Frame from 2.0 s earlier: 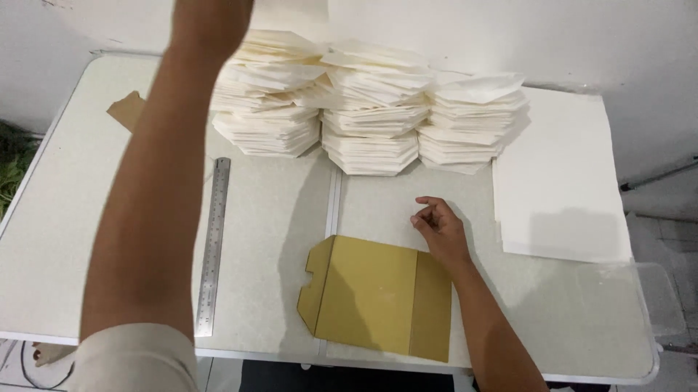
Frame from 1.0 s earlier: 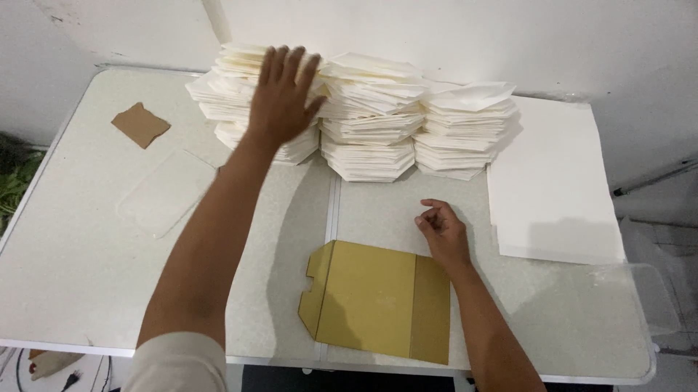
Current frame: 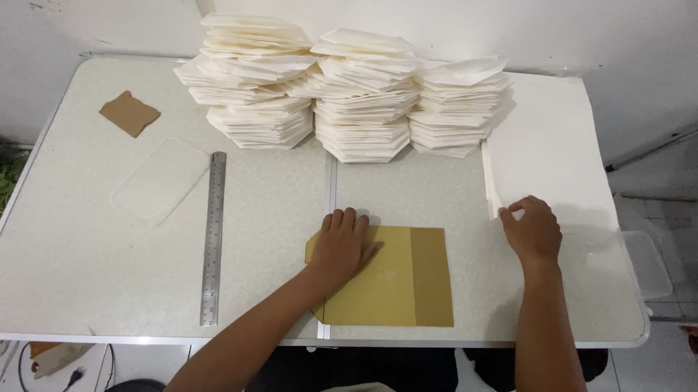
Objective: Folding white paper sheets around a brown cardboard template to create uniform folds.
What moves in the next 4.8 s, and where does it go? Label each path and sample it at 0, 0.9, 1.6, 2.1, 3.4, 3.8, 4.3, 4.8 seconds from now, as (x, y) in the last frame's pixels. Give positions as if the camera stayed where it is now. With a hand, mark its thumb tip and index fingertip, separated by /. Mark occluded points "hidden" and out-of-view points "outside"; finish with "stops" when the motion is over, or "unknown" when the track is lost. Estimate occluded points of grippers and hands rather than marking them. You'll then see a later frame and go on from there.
brown cardboard template: (381, 275) (381, 269) (351, 287) stops
white paper sheet: hidden hidden (383, 301) (376, 296) (379, 302) (381, 292) (405, 220) (408, 230)
white paper sheet: (545, 150) (546, 156) (428, 228) (414, 221) (419, 223) (421, 222) (552, 158) (621, 125)
left hand: (377, 247)/(361, 225) (369, 239)/(360, 220) (384, 272)/(354, 256) (379, 265)/(361, 259) (371, 258)/(376, 258) (363, 241)/(381, 241) (335, 214)/(337, 224) (341, 217)/(351, 223)
right hand: (504, 212)/(512, 213) (491, 176)/(496, 182) (357, 239)/(364, 234) (359, 249)/(371, 240) (359, 245)/(369, 241) (372, 229)/(376, 234) unknown

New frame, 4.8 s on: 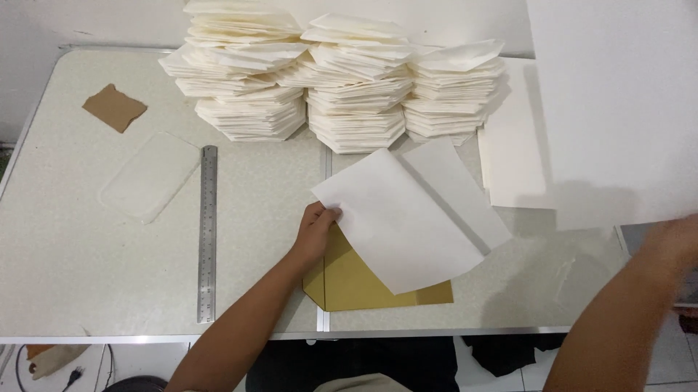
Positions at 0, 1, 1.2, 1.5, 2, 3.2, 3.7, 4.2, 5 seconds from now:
brown cardboard template: (354, 281) (354, 281) (354, 281) (354, 281) (354, 281) (401, 291) (496, 229) (445, 228) (387, 227)
white paper sheet: (406, 221) (414, 220) (413, 220) (414, 220) (352, 218) (333, 223) (356, 218) (380, 240) (382, 304)
white paper sheet: (616, 109) (545, 128) stops
left hand: (337, 210)/(348, 216) (340, 209)/(351, 217) (341, 208)/(354, 214) (341, 207)/(357, 209) (273, 195)/(270, 189) (366, 255)/(356, 212) (378, 270)/(369, 222) (392, 298)/(392, 245) (383, 329)/(380, 298)
right hand: outside (611, 194)/(613, 192) (597, 187)/(605, 184) (581, 184)/(645, 176) (424, 199)/(438, 163) (446, 234)/(450, 209) (542, 198)/(527, 178) unknown

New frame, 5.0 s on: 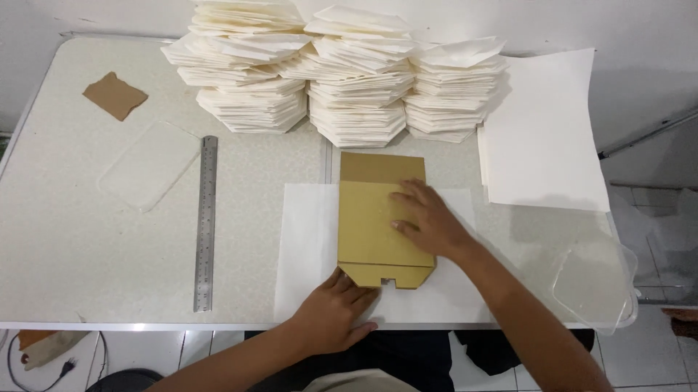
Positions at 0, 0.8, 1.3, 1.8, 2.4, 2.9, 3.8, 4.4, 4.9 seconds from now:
brown cardboard template: (383, 220) (376, 220) (377, 218) (376, 218) (374, 193) (375, 191) (378, 191) (381, 182) (381, 183)
white paper sheet: (376, 299) (375, 303) (373, 303) (373, 303) (373, 303) (371, 300) (374, 298) (368, 275) (364, 276)
left hand: (376, 323)/(374, 293) (353, 264)/(332, 202) (351, 285)/(332, 202) (352, 279)/(330, 198) (352, 276)/(336, 203) (331, 222)/(304, 189) (358, 230)/(366, 205) (378, 235)/(385, 219) (379, 228)/(383, 217)
right hand: (396, 222)/(393, 195) (420, 236)/(421, 204) (436, 246)/(437, 206) (429, 210)/(421, 199) (426, 178)/(424, 167) (399, 221)/(403, 198) (401, 224)/(404, 199) (395, 248)/(397, 232) (385, 266)/(390, 264)

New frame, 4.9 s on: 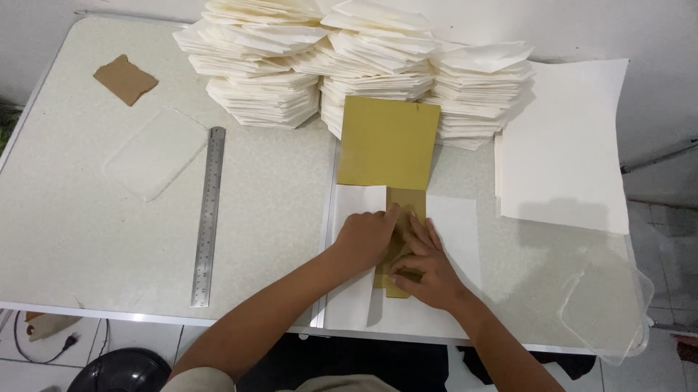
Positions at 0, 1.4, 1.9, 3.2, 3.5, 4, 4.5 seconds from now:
right hand: (387, 275)/(392, 274) (384, 301)/(380, 265) (385, 299)/(378, 267) (383, 298)/(381, 276) (382, 296)/(379, 273) (380, 297)/(378, 272) (381, 297)/(384, 272)

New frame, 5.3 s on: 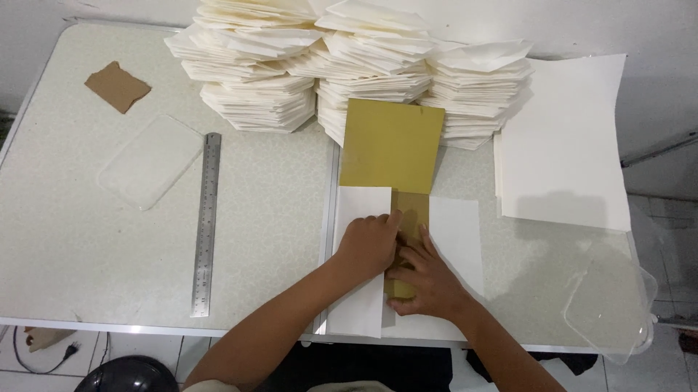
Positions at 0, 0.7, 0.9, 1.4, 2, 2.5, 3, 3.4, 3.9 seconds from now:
white paper sheet: (372, 285) (371, 285) (371, 285) (375, 282) (379, 267) (387, 265) stops
left hand: (390, 238)/(390, 233) (391, 238)/(390, 237) (390, 238)/(391, 237) (391, 239)/(392, 234) (366, 268)/(369, 233) (401, 277)/(389, 225) (400, 276)/(390, 224) (399, 275)/(390, 224) (392, 269)/(389, 225)
right hand: (382, 300)/(388, 276) (381, 298)/(387, 276) (382, 298)/(387, 276) (385, 300)/(388, 270) (389, 289)/(381, 276) (409, 269)/(401, 258) (448, 255)/(491, 223) (472, 232)/(489, 197) (394, 230)/(391, 198)

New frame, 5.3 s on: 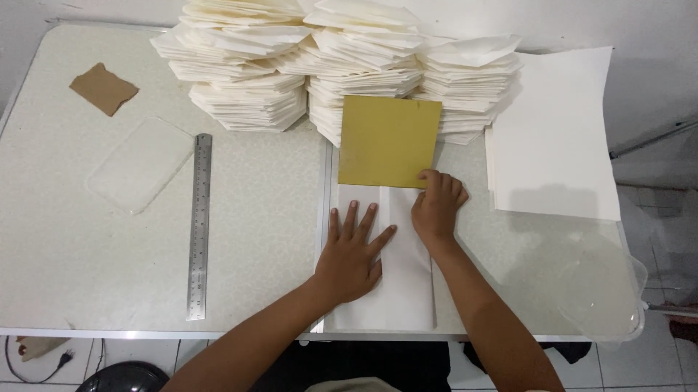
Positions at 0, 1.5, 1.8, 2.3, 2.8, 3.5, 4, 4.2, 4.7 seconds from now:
white paper sheet: (387, 258) (383, 253) (383, 253) (383, 255) (380, 256) (377, 252) stops
left hand: (379, 261)/(395, 227) (372, 255)/(391, 220) (371, 254)/(392, 219) (366, 253)/(388, 222) (345, 230)/(345, 204) (348, 315)/(329, 328) (364, 315)/(351, 317) (369, 321)/(357, 322) (381, 207)/(375, 209)
right hand: (430, 195)/(423, 177) (432, 195)/(443, 153) (428, 192)/(424, 172) (427, 184)/(420, 176) (425, 187)/(421, 181) stops

